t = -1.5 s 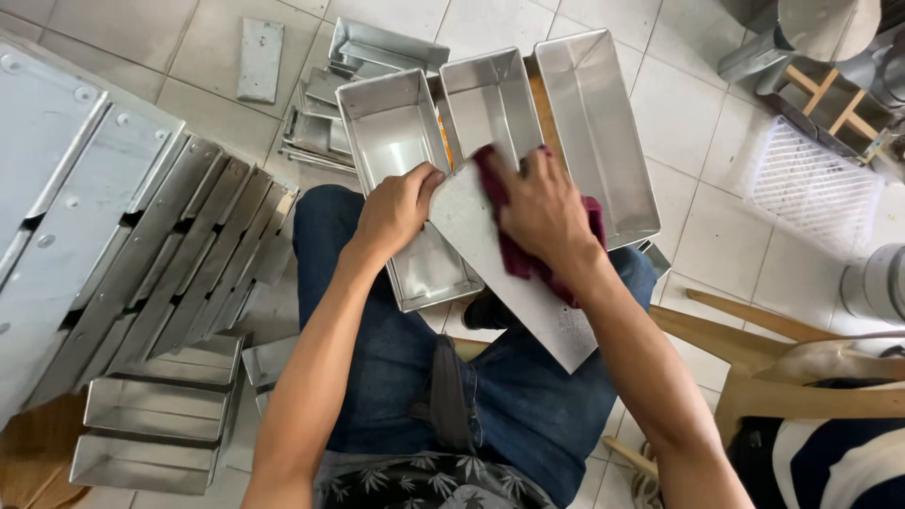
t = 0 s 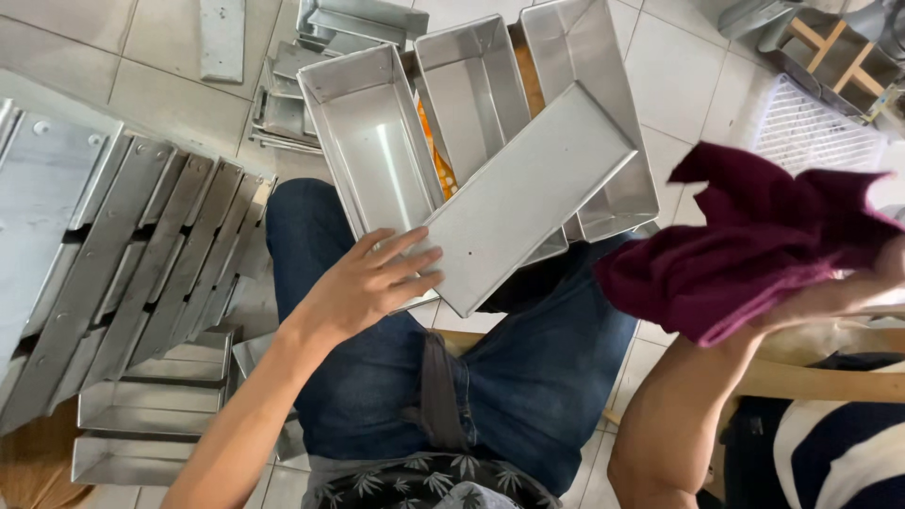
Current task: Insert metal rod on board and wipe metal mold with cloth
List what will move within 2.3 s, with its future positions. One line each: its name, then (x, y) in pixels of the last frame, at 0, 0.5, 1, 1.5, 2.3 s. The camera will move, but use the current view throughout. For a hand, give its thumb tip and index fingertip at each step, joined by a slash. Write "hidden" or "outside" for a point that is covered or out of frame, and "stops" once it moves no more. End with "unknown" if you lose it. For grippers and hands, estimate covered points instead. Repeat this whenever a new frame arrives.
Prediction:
maroon cloth: (749, 247) (555, 151) (465, 226) (532, 157) (567, 147)
flat rectangular metal mold lid: (520, 198) (501, 210) (520, 197) (504, 208) (518, 212)
left hand: (416, 288)/(435, 284) (447, 311)/(423, 223) (429, 297)/(420, 240) (431, 288)/(426, 229) (437, 257)/(431, 229)
right hand: (898, 239)/(839, 246) (557, 178)/(555, 130) (413, 308)/(425, 233) (480, 204)/(518, 156) (526, 154)/(585, 115)

